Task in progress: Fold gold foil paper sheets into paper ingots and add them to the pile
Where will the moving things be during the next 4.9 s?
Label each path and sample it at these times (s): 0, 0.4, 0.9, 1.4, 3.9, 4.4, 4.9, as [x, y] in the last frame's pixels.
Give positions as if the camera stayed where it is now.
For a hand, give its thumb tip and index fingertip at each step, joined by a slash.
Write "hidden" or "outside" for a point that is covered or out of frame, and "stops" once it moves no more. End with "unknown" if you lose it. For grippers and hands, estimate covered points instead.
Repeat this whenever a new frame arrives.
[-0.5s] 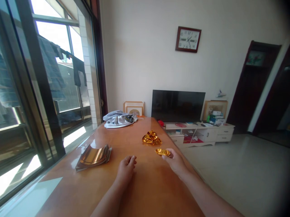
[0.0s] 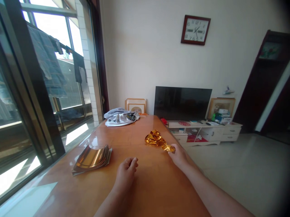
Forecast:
folded gold paper ingot: [169, 148] [167, 147] [163, 143] stops
gold foil sheet with white back: hidden hidden hidden hidden [90, 156] [90, 154] [106, 143]
left hand: [139, 159]/[139, 164] [138, 158]/[138, 163] [138, 158]/[138, 164] [137, 158]/[137, 164] [103, 158]/[97, 162] [99, 157]/[95, 162] [109, 150]/[106, 152]
right hand: [171, 152]/[170, 147] [169, 150]/[169, 146] [166, 146]/[165, 143] [167, 147]/[167, 140] [152, 171]/[156, 178] [152, 171]/[157, 178] [153, 167]/[157, 176]

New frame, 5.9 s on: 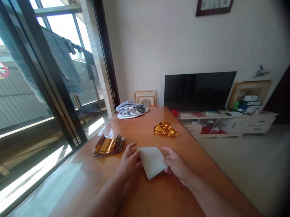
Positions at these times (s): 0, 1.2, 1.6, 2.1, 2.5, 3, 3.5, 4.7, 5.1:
left hand: [142, 150]/[138, 145] [155, 174]/[156, 177] [155, 172]/[155, 175] [152, 170]/[152, 171] [152, 174]/[151, 178] [151, 170]/[149, 177] [150, 170]/[147, 176] [179, 203]/[167, 174] [179, 204]/[166, 173]
right hand: [163, 159]/[162, 150] [164, 163]/[165, 162] [167, 169]/[167, 172] [166, 167]/[168, 171] [168, 172]/[169, 175] [167, 168]/[173, 172] stops

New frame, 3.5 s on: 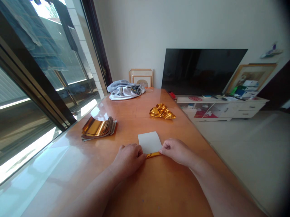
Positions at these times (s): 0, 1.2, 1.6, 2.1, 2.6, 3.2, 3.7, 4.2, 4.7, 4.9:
left hand: [143, 154]/[139, 159] [173, 186]/[161, 157] [172, 186]/[160, 156] [170, 187]/[160, 156] [170, 186]/[161, 156] [169, 180]/[162, 155] [168, 178]/[162, 156] [168, 179]/[164, 156] [169, 178]/[164, 155] [170, 177]/[164, 156]
right hand: [161, 151]/[165, 153] [160, 150]/[165, 153] [161, 150]/[165, 153] [161, 150]/[165, 153] [162, 149]/[166, 153] [163, 151]/[165, 152] [166, 146]/[167, 149] [169, 163]/[160, 157] [171, 166]/[165, 155] [171, 161]/[165, 153]

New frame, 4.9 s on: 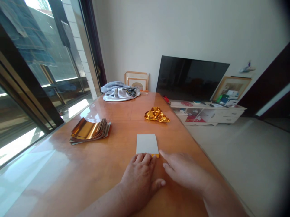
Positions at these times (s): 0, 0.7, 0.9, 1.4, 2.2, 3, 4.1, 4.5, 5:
gold foil sheet with white back: [147, 145] [146, 146] [147, 146] [147, 146] [146, 144] [147, 143] [146, 143] [152, 137] [142, 140]
left hand: [165, 181]/[160, 159] [158, 187]/[155, 163] [155, 186]/[150, 163] [147, 173]/[142, 171] [142, 159]/[144, 158] [144, 151]/[147, 152] [141, 149]/[143, 151] [133, 141]/[132, 143] [137, 141]/[137, 145]
right hand: [166, 165]/[160, 156] [164, 171]/[156, 157] [164, 171]/[157, 158] [162, 153]/[162, 158] [158, 152]/[157, 155] [155, 152]/[151, 147] [154, 150]/[151, 143] [163, 140]/[159, 140] [147, 153]/[147, 145]

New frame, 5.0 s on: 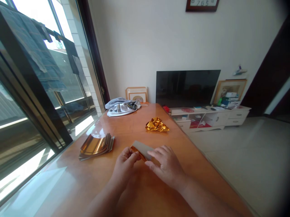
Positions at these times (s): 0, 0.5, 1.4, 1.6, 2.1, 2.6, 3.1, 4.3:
gold foil sheet with white back: [143, 151] [148, 153] [146, 156] stops
left hand: [138, 152]/[139, 155] [145, 164]/[146, 168] [139, 165]/[141, 167] [139, 163]/[140, 167] [139, 163]/[139, 165] [139, 165]/[139, 166] [137, 165]/[138, 166] [149, 169]/[148, 170]
right hand: [148, 163]/[148, 155] [162, 150]/[158, 149] [156, 162]/[158, 168] [156, 160]/[159, 166] [157, 162]/[159, 164] [157, 163]/[159, 165] [157, 163]/[159, 165] [159, 162]/[155, 161]

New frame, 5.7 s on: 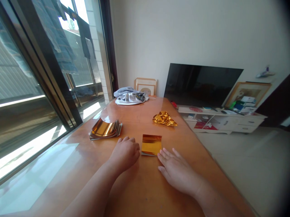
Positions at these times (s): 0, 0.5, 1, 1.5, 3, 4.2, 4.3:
gold foil sheet with white back: [151, 145] [152, 145] [153, 145] [152, 145] [159, 140] [151, 144] [151, 145]
left hand: [139, 150]/[138, 155] [153, 163]/[153, 162] [155, 164]/[155, 160] [157, 165]/[153, 160] [151, 146]/[152, 147] [148, 142]/[146, 140] [146, 142]/[143, 136]
right hand: [160, 167]/[157, 155] [161, 167]/[157, 155] [163, 155]/[163, 161] [162, 143]/[165, 134] [170, 135]/[167, 140] [160, 151]/[159, 153] [161, 153]/[159, 155]

